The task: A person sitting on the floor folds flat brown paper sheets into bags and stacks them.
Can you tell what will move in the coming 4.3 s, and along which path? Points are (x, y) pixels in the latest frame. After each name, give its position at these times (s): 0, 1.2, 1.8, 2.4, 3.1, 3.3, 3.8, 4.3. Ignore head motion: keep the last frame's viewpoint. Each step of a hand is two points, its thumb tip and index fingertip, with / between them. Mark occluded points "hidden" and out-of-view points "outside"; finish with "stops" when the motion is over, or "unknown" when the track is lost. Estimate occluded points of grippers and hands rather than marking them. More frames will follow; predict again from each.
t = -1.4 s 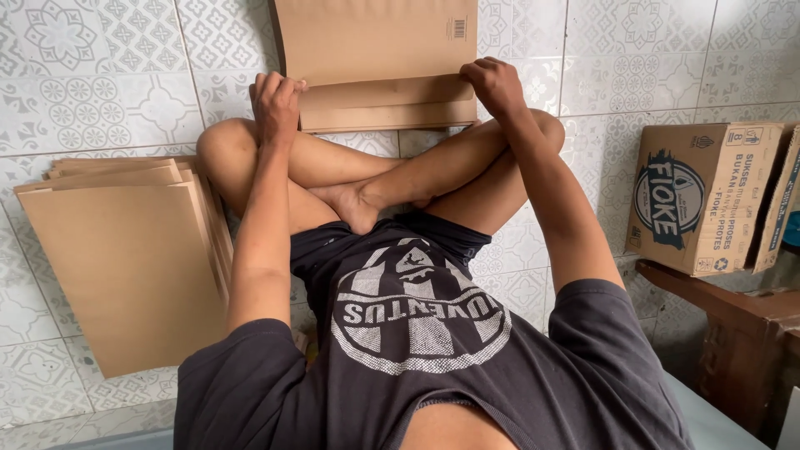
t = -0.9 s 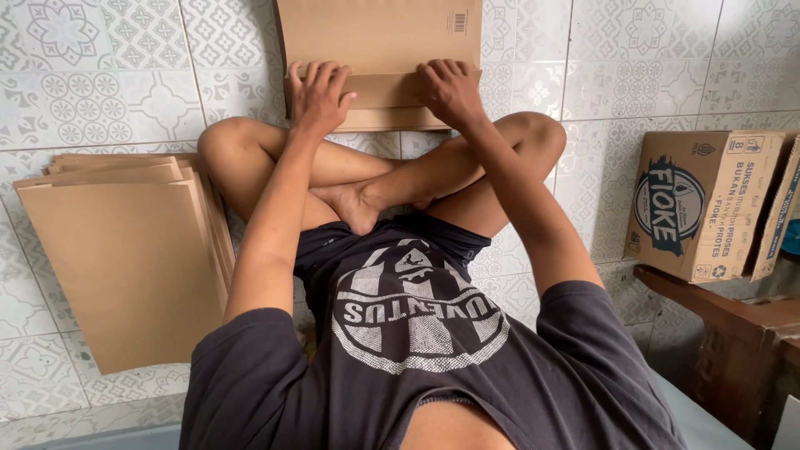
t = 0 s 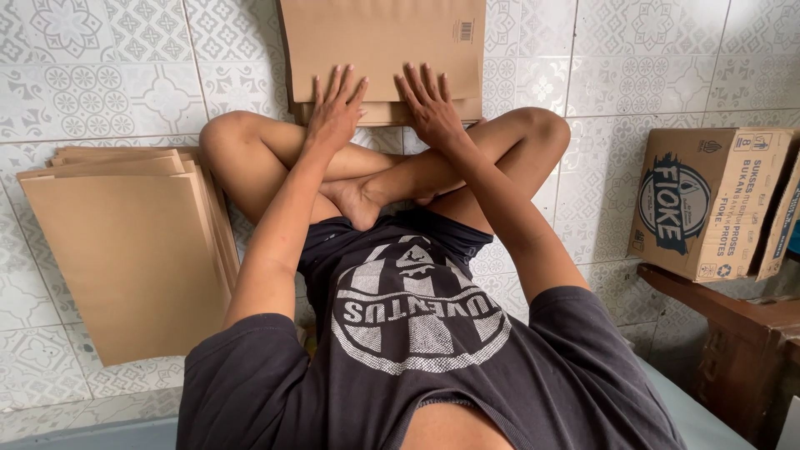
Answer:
brown paper bag with barcode: (382, 48) (383, 53) (380, 49) (376, 51) (371, 35) (388, 20) (400, 73) (364, 93)
left hand: (364, 111)/(366, 78) (326, 111)/(318, 91) (302, 97)/(300, 84) (295, 100)/(293, 87) (298, 87)/(295, 70) (324, 59)/(323, 40) (305, 57)/(307, 23) (283, 88)/(254, 55)
right hand: (407, 115)/(399, 73) (393, 140)/(392, 79) (368, 116)/(389, 69) (413, 123)/(424, 76) (402, 105)/(416, 50) (403, 61)/(394, 44) (488, 42)/(501, 10) (434, 86)/(474, 45)

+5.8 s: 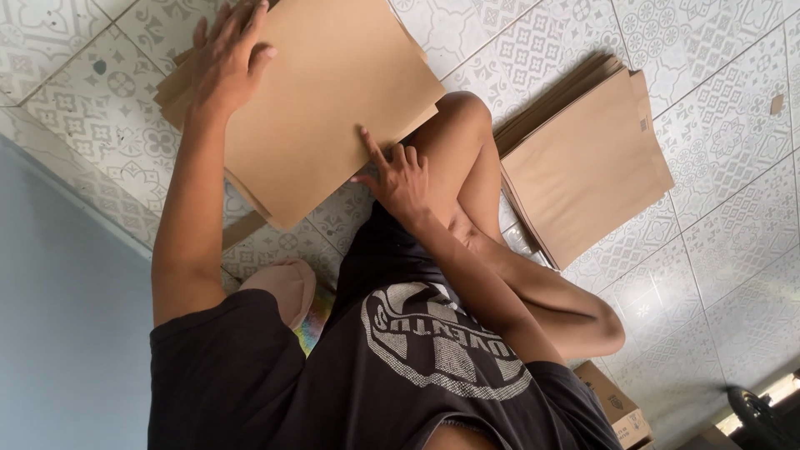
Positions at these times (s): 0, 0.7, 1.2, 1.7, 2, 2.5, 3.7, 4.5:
brown paper bag with barcode: (322, 103) (315, 99) (304, 100) (297, 100) (301, 105) (310, 100) (297, 94) (254, 61)
left hand: (272, 50)/(263, 2) (240, 41)/(232, 9) (238, 40)/outside (230, 40)/outside (242, 43)/(229, 11) (246, 29)/outside (235, 29)/outside (492, 76)/(505, 67)
right hand: (352, 177)/(364, 129) (379, 166)/(357, 120) (413, 129)/(380, 126) (415, 122)/(367, 120) (415, 115)/(367, 112) (385, 121)/(413, 108) (334, 106)/(350, 66) (593, 184)/(615, 177)

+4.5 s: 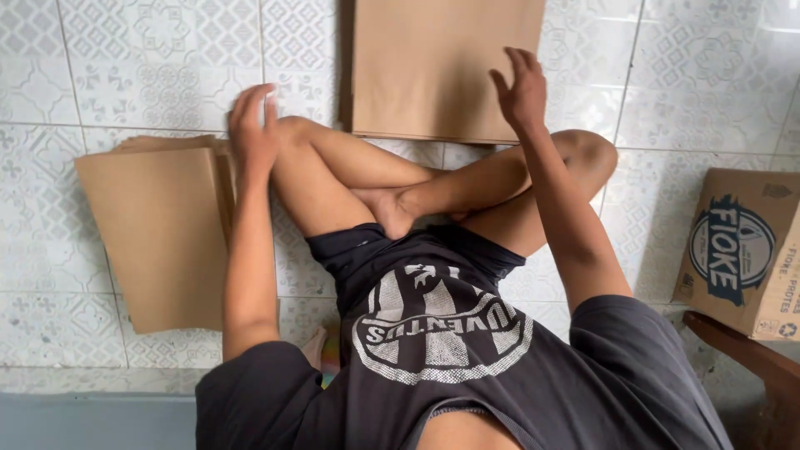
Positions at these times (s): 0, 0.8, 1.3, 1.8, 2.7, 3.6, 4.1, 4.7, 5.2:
left hand: (272, 104)/(273, 89) (359, 96)/(351, 73) (367, 99)/(371, 76) (369, 107)/(367, 76) (366, 109)/(367, 81) (366, 104)/(361, 80) (355, 103)/(357, 96) (369, 104)/(356, 100) (363, 100)/(354, 101)
right hand: (493, 74)/(506, 48) (500, 89)/(531, 54) (487, 104)/(501, 57) (487, 96)/(498, 49) (374, 100)/(397, 77) (369, 98)/(395, 74) (372, 99)/(395, 75) (462, 101)/(473, 66) (516, 100)/(531, 70)

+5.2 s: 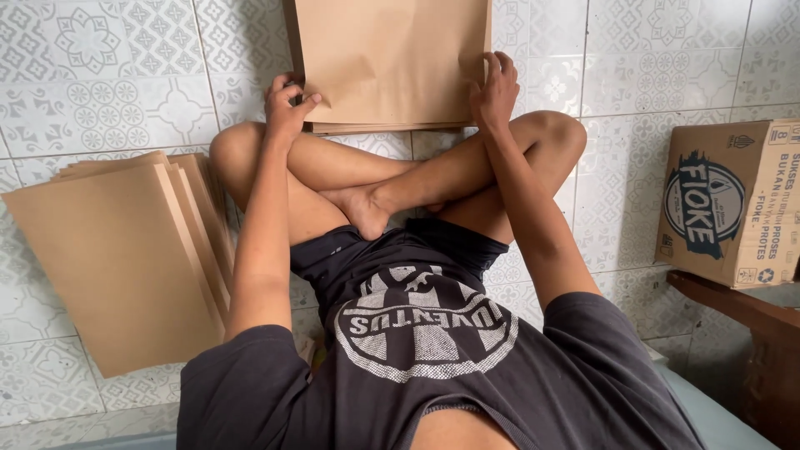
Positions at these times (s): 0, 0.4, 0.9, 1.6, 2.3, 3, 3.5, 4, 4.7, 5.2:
brown paper bag: (392, 53) (388, 52) (385, 47) (381, 49) (382, 43) (393, 39) (385, 40) (389, 41) (384, 36) (386, 35)
left hand: (320, 98)/(311, 100) (320, 97)/(306, 96) (307, 94)/(297, 79) (310, 109)/(304, 66) (300, 87)/(299, 76) (312, 90)/(309, 84) (304, 84)/(301, 82) (313, 95)/(304, 79) (313, 85)/(316, 80) (378, 83)/(385, 67)
right hand: (473, 84)/(484, 53) (471, 86)/(473, 52) (482, 67)/(509, 34) (454, 101)/(453, 59) (460, 84)/(461, 65) (339, 95)/(335, 75) (449, 88)/(461, 72) (454, 103)/(457, 67) (452, 85)/(457, 79) (424, 81)/(425, 67)

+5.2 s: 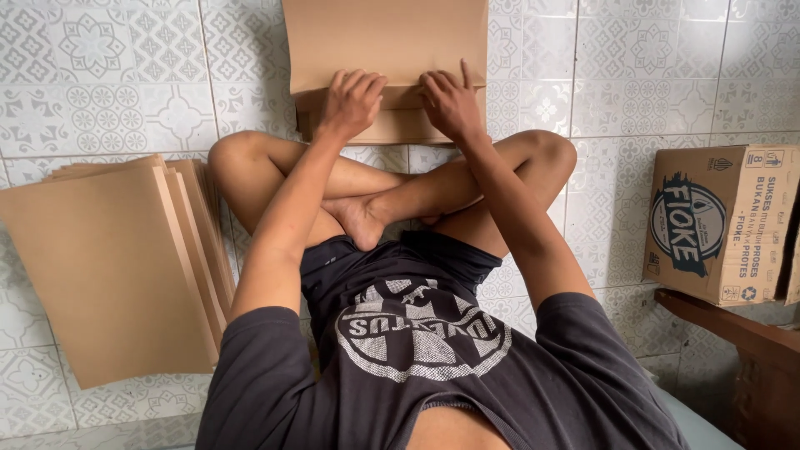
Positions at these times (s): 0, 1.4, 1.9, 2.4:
brown paper bag: (386, 48) (392, 63) (388, 66) (393, 58)
left hand: (378, 92)/(385, 77) (377, 127)/(379, 101) (320, 116)/(318, 101) (324, 120)/(317, 103)
right hand: (422, 91)/(423, 78) (416, 136)/(411, 101) (410, 137)/(408, 99) (415, 105)/(446, 68)

